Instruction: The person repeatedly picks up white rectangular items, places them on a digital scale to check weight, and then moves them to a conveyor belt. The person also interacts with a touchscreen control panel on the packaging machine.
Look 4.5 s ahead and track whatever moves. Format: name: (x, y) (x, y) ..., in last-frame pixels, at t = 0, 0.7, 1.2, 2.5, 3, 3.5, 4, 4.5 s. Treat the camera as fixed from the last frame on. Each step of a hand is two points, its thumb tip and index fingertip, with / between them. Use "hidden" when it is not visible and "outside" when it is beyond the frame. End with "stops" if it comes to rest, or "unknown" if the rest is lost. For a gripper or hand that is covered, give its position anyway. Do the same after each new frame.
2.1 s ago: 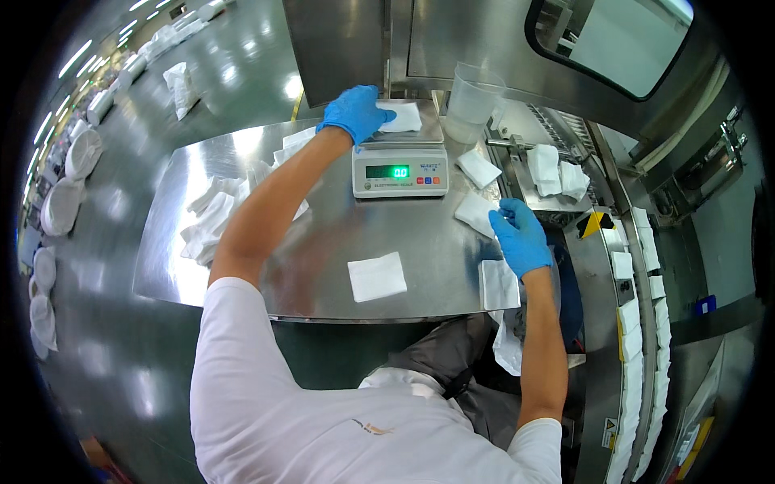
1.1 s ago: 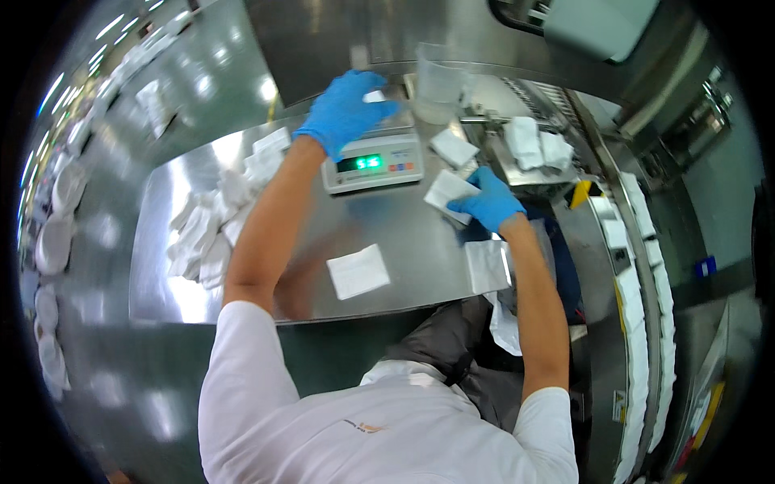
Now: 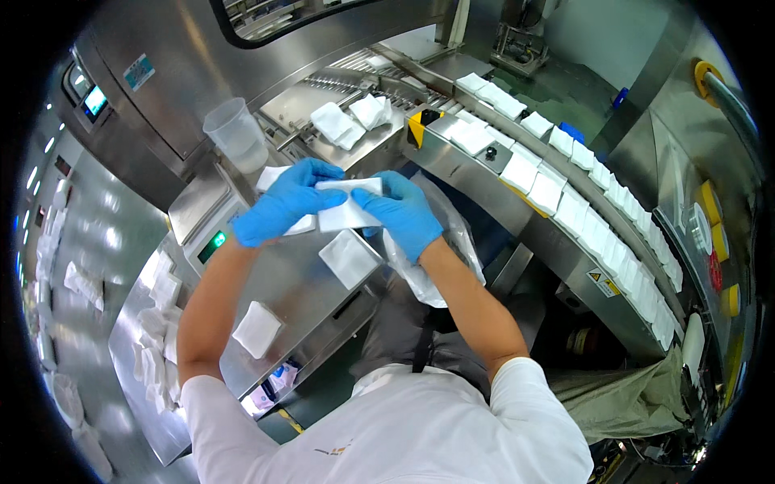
white folded wipe stack: (349, 203) (436, 120) stops
white folded wipe stack: (258, 329) hidden hidden (213, 241) (199, 197) (198, 199) (193, 200) (298, 288)
left hand: (342, 196)/(338, 175) (452, 111)/(455, 110) (420, 120)/(417, 103) (201, 233)/(200, 229) (186, 187)/(177, 188) (192, 190)/(178, 174) (191, 210)/(184, 187) (297, 290)/(304, 269)
right hand: (360, 188)/(360, 184) (470, 290)/(462, 282) (462, 304)/(454, 295) (297, 315)/(289, 298) (366, 335)/(356, 316) (386, 338)/(376, 322) (379, 344)/(373, 329) (369, 302)/(368, 272)

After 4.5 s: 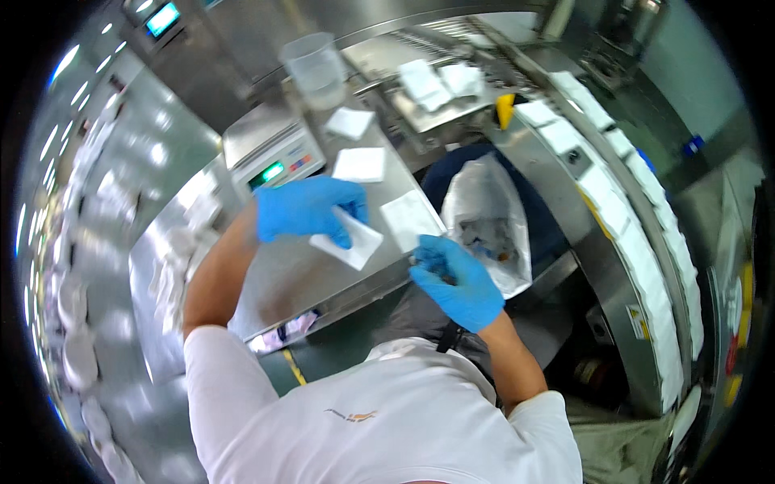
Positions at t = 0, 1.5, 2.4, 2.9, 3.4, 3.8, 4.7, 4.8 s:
white folded wipe stack: (349, 240) (353, 256) stops
white folded wipe stack: hidden hidden hidden hidden hidden (499, 259) (257, 130) (261, 129)
white folded wipe bundle: hidden (211, 256) (283, 265) (404, 249) (474, 278) (432, 279) (268, 279) (270, 280)
left hand: (347, 242)/(359, 222) (203, 231)/(179, 230) (262, 244)/(267, 221) (385, 226)/(398, 212) (463, 254)/(475, 240) (411, 248)/(426, 236) (249, 265)/(264, 245) (249, 266)/(267, 246)
right hand: (418, 272)/(424, 241) (444, 251)/(436, 232) (286, 305)/(289, 233) (389, 288)/(444, 232) (439, 306)/(508, 242) (504, 269)/(492, 229) (261, 109)/(275, 96) (271, 100)/(286, 87)

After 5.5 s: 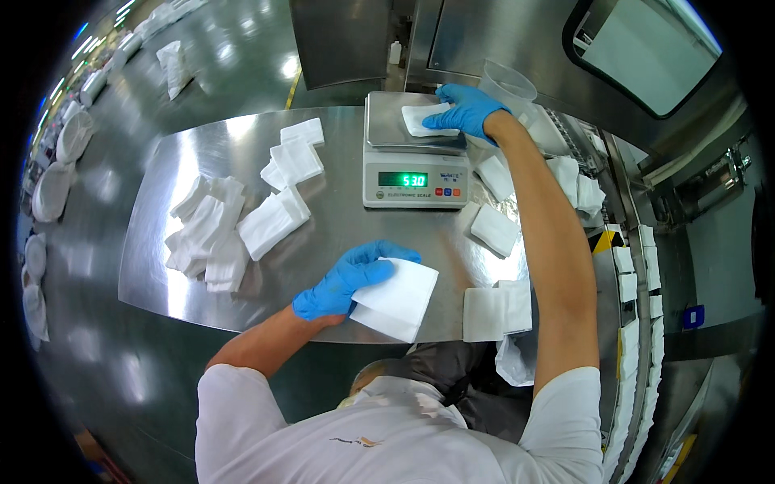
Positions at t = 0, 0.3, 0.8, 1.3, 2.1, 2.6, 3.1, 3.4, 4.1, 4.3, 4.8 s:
white folded wipe stack: (427, 120) (412, 121) (393, 211) (410, 246) (641, 252) hidden hidden hidden hidden hidden hidden
white folded wipe stack: hidden hidden hidden hidden hidden hidden hidden hidden (537, 304) (511, 227) (415, 125)
white folded wipe bundle: (396, 298) (384, 291) (381, 290) (389, 311) (362, 283) (381, 287) (478, 314) (482, 311) (473, 315) (420, 291) (401, 280)
left hand: (392, 268)/(411, 259) (375, 264)/(396, 250) (367, 271)/(382, 234) (379, 298)/(396, 262) (347, 256)/(364, 238) (372, 259)/(382, 235) (474, 281)/(486, 268) (469, 285)/(486, 271) (458, 292)/(477, 275) (413, 262)/(436, 251) (394, 247)/(415, 240)
right hand: (429, 123)/(443, 93) (413, 137)/(438, 118) (403, 221)/(411, 196) (432, 265)/(439, 254) (655, 257)/(651, 255) (659, 286)/(658, 279) (473, 358)/(504, 300) (474, 338)/(512, 282) (553, 275)/(534, 260) (514, 198)/(500, 191) (436, 106)/(446, 100)

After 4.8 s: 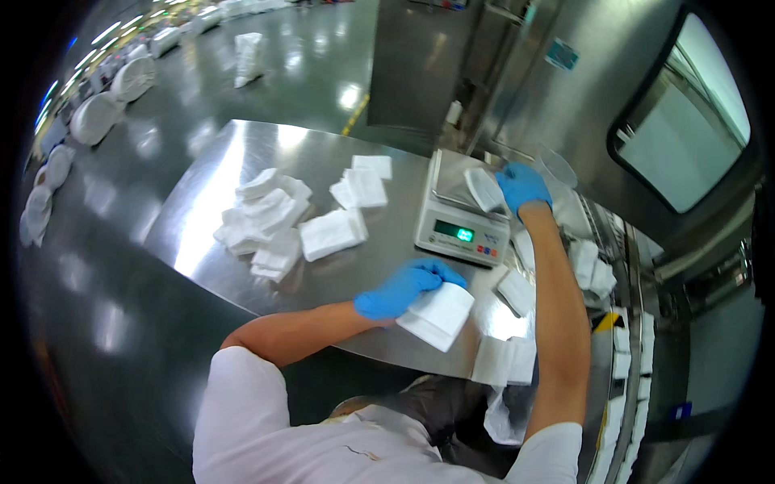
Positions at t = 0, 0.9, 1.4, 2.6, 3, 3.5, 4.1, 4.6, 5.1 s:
white folded wipe stack: (483, 189) (488, 199) (445, 237) (458, 352) stops
white folded wipe stack: hidden hidden hidden hidden (462, 317) (477, 183) (471, 187) (469, 199) (490, 229)
white folded wipe bundle: (437, 315) (433, 334) (418, 319) (442, 307) (438, 301) (426, 255) (428, 283) (420, 309) (382, 273)
left hand: (440, 285)/(459, 284) (451, 293)/(460, 307) (438, 272)/(448, 274) (449, 284)/(459, 283) (428, 305)/(451, 284) (413, 250)/(421, 225) (417, 277)/(435, 260) (411, 300)/(428, 291) (374, 259)/(388, 239)
right hand: (500, 177)/(508, 175) (463, 188)/(489, 175) (453, 226)/(462, 223) (443, 337)/(459, 312) (466, 334)/(468, 314) (492, 191)/(494, 186) (474, 181)/(482, 160) (446, 197)/(457, 167) (502, 217)/(503, 209)

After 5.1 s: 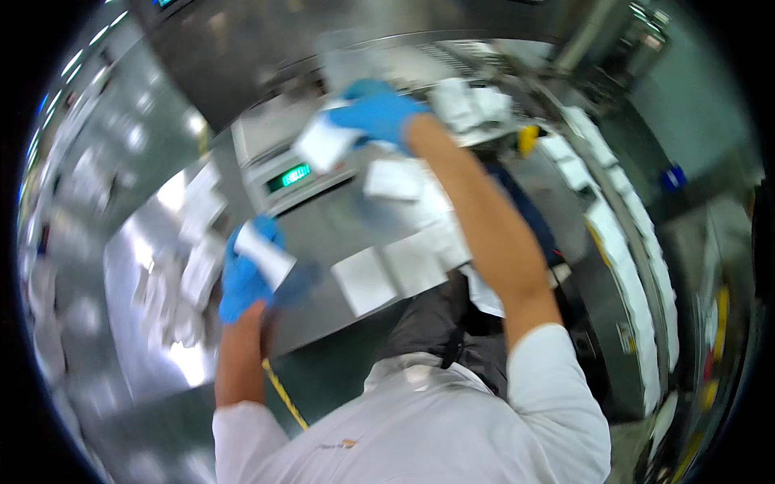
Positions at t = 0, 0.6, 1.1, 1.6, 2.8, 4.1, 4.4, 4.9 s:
white folded wipe stack: (392, 179) (392, 179) (392, 179) (392, 179) (392, 179) (284, 114) (271, 85) (277, 84)
white folded wipe stack: (325, 140) (312, 287) (320, 302) stops
white folded wipe bundle: (264, 254) (251, 231) (294, 244) (292, 112) (302, 123) stops
left hand: (243, 250)/(251, 221) (238, 227)/(243, 201) (297, 240)/(295, 213) (266, 213)/(256, 199) (271, 221)/(263, 203) (289, 129)/(272, 113) (265, 90)/(256, 78) (266, 93)/(262, 80)
right hand: (326, 122)/(331, 112) (325, 299)/(325, 264) (312, 247)/(318, 223) (300, 98)/(314, 93) (286, 139)/(292, 111) (300, 100)/(304, 101) (289, 97)/(292, 86) (292, 100)/(296, 85)

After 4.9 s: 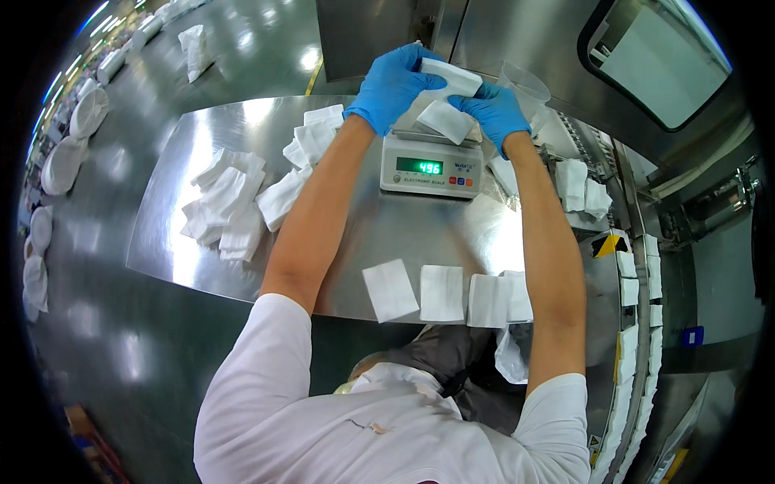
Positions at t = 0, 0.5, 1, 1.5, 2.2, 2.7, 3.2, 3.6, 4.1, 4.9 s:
white folded wipe stack: (449, 79) (452, 85) (453, 99) (461, 110) (519, 230) stops
white folded wipe bundle: (446, 121) (446, 121) (449, 130) (500, 203) (596, 299) (582, 331) (616, 218) (591, 200) hidden hidden
left hand: (434, 80)/(435, 67) (441, 83)/(440, 68) (445, 88)/(440, 89) (449, 100)/(447, 99) (489, 205)/(503, 170) (580, 351)/(598, 328) (624, 211)/(622, 208) (605, 205)/(601, 204) (610, 229)/(611, 229) (316, 205)/(293, 157)
right hand: (451, 100)/(457, 89) (466, 109)/(478, 88) (471, 118)/(488, 135) (516, 199)/(520, 194) (606, 308)/(605, 297) (579, 347)/(589, 338) (536, 402)/(541, 391) (513, 429)/(517, 419) (503, 423)/(505, 413) (456, 385)/(456, 375)

